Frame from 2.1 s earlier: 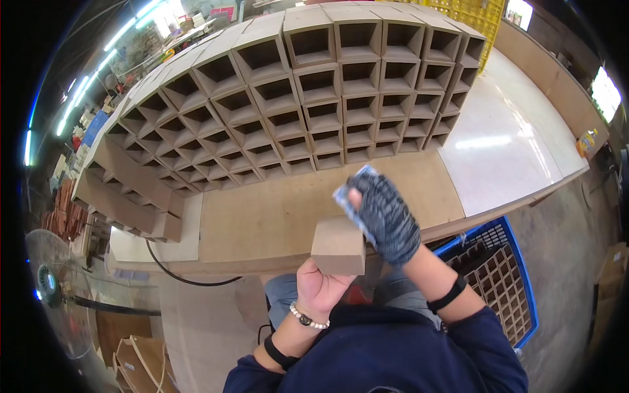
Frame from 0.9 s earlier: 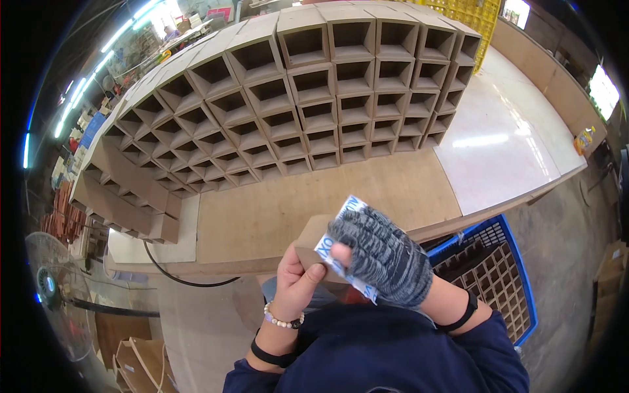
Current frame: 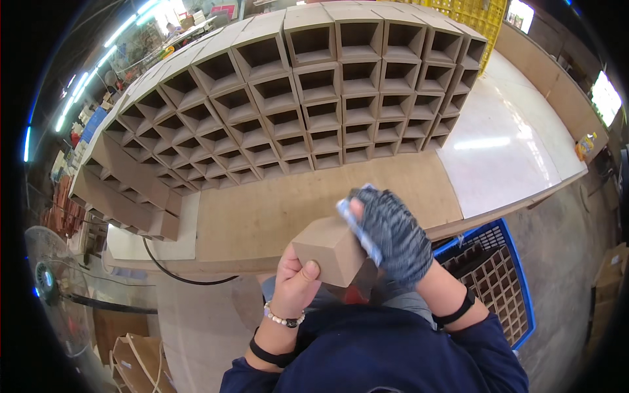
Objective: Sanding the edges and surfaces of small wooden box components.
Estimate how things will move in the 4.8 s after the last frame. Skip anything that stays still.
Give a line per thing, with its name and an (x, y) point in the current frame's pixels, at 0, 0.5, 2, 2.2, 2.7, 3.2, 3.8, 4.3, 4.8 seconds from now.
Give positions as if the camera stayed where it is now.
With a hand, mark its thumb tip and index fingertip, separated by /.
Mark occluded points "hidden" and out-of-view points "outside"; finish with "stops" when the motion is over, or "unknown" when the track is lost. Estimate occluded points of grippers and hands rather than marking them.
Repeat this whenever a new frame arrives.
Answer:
sandpaper sheet with blue and white back: (357, 222) (372, 215) (362, 268) (349, 255) (454, 172) (444, 165) (392, 208) (367, 200) (349, 216)
small open wooden box: (330, 252) (306, 237) (306, 236) (306, 233) (451, 158) (466, 162) stops
small open wooden box: (165, 226) (165, 226) (165, 226) (165, 226) (168, 225) (219, 214) (326, 228) (336, 227) (326, 229)
left hand: (312, 269)/(314, 232) (280, 249)/(293, 225) (340, 230)/(340, 219) (243, 212)/(240, 201) (173, 228)/(167, 234) (235, 222)/(234, 221) (340, 246)/(332, 247) (349, 255)/(341, 255) (346, 252)/(341, 253)
right hand: (362, 230)/(345, 203) (381, 222)/(363, 201) (364, 257)/(334, 250) (363, 246)/(336, 240) (470, 181)/(464, 163) (443, 178)/(446, 149) (360, 228)/(346, 198) (364, 204)/(357, 183) (345, 223)/(334, 200)

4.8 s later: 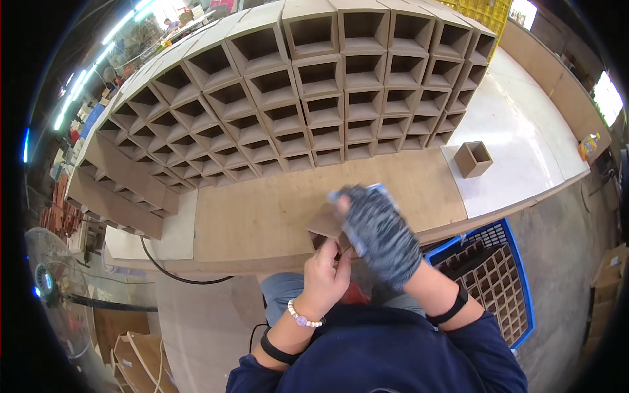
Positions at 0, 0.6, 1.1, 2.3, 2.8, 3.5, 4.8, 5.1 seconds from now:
sandpaper sheet with blue and white back: (354, 216) (352, 209) (355, 209) (364, 209) (350, 244) (371, 205) (369, 236) (355, 244)
right hand: (349, 223)/(338, 198) (355, 215)/(344, 194) (359, 215)/(351, 192) (359, 206)/(352, 183) (344, 246)/(331, 227) (370, 204)/(364, 184) (344, 251)/(332, 229) (355, 230)/(348, 210)

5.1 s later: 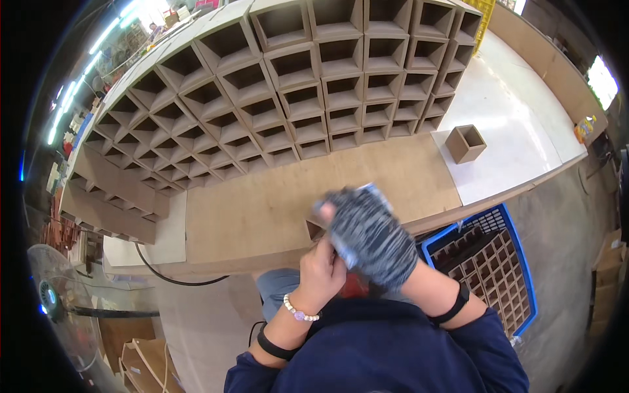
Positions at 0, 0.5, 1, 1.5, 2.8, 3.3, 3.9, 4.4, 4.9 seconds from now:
sandpaper sheet with blue and white back: (343, 238) (339, 237) (370, 197) (333, 242) (381, 189) (351, 223) (342, 242) (343, 233) (368, 213)
small open wooden box: (316, 224) (313, 224) (332, 221) (316, 213) (324, 225) (323, 225) (316, 238) (326, 263) (319, 253)
left hand: (346, 247)/(340, 244) (344, 246)/(335, 249) (340, 244)/(336, 229) (342, 249)/(332, 231) (331, 242)/(328, 227) (339, 247)/(333, 236) (299, 237)/(317, 228) (302, 239)/(323, 240) (299, 254)/(308, 233)
right hand: (342, 224)/(333, 203) (337, 231)/(324, 208) (370, 199)/(361, 175) (333, 238)/(319, 214) (377, 199)/(369, 166) (355, 213)/(349, 192) (347, 276)/(319, 261) (351, 257)/(329, 241) (367, 222)/(356, 196)

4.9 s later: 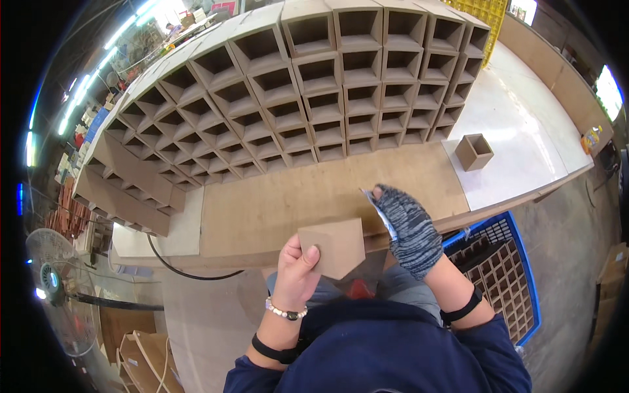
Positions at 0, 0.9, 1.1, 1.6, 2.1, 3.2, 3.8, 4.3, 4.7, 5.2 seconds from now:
sandpaper sheet with blue and white back: (379, 212) (365, 220) (357, 224) (373, 206) (355, 233) (362, 210) (431, 186) (386, 212) (384, 209) (394, 206)
small open wooden box: (332, 247) (329, 241) (329, 243) (339, 235) (331, 242) (331, 234) (370, 235) (354, 244) (356, 246) (370, 256)
left hand: (314, 246)/(322, 228) (325, 259)/(321, 234) (321, 254)/(320, 229) (296, 233)/(322, 217) (331, 256)/(335, 232) (303, 272)/(306, 244) (338, 257)/(341, 230) (337, 274)/(337, 250) (338, 276)/(339, 252) (350, 280)/(355, 267)
right hand: (378, 221)/(368, 195) (366, 225)/(353, 199) (363, 230)/(347, 205) (375, 232)/(369, 192) (363, 236)/(346, 213) (365, 217)/(358, 188) (418, 210)/(434, 168) (381, 221)/(373, 190) (382, 214)/(375, 188) (399, 207)/(389, 182)

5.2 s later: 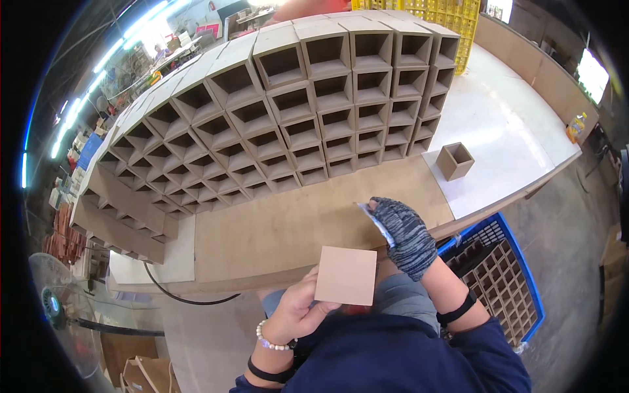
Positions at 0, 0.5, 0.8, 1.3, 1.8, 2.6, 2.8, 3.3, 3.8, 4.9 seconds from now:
sandpaper sheet with blue and white back: (376, 223) (390, 229) (333, 270) (433, 181) (443, 165) (406, 200) (357, 222) (320, 259) (337, 231) (356, 218)
small open wooden box: (346, 276) (317, 234) (328, 224) (437, 170) (446, 167) stops
small open wooden box: (87, 215) (87, 215) (87, 215) (87, 215) (87, 215) (102, 210) (282, 235) (304, 236) (314, 242) (314, 237)
left hand: (337, 298)/(340, 285) (321, 247)/(324, 236) (260, 239)/(259, 230) (183, 244)/(178, 236) (98, 228)/(89, 226) (116, 224)/(120, 233) (293, 249)/(284, 258) (334, 264)/(328, 264) (333, 267)/(328, 270) (329, 259)/(322, 243)
right hand: (381, 224)/(369, 201) (405, 235)/(382, 212) (347, 266)/(322, 251) (435, 181)/(427, 166) (452, 181)/(450, 160) (412, 210)/(406, 184) (353, 234)/(340, 207) (323, 249)/(311, 232) (338, 239)/(330, 223) (359, 222)/(348, 188)

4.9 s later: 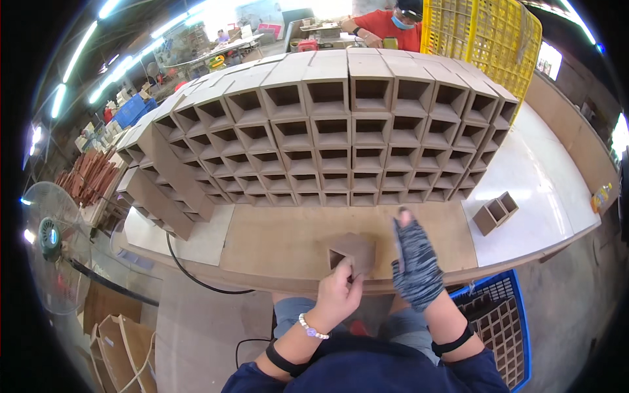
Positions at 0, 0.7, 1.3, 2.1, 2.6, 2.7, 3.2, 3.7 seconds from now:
sandpaper sheet with blue and white back: (398, 246) (389, 239) (402, 229) (384, 249) (363, 270) (392, 244) (387, 246) (360, 279)
small open wooden box: (351, 254) (356, 259) (349, 260) (359, 262) (350, 261) (363, 263) (360, 262) (347, 263)
left hand: (360, 278)/(356, 262) (363, 284)/(358, 280) (353, 274)/(347, 259) (366, 289)/(364, 275) (368, 290)/(366, 278) (367, 290)/(366, 277) (367, 287)/(364, 277) (367, 288)/(363, 281)
right hand: (399, 250)/(398, 217) (381, 246)/(380, 227) (402, 245)/(408, 210) (380, 253)/(376, 228) (367, 267)/(360, 246) (390, 248)/(387, 225) (381, 251)/(379, 232) (366, 276)/(360, 249)

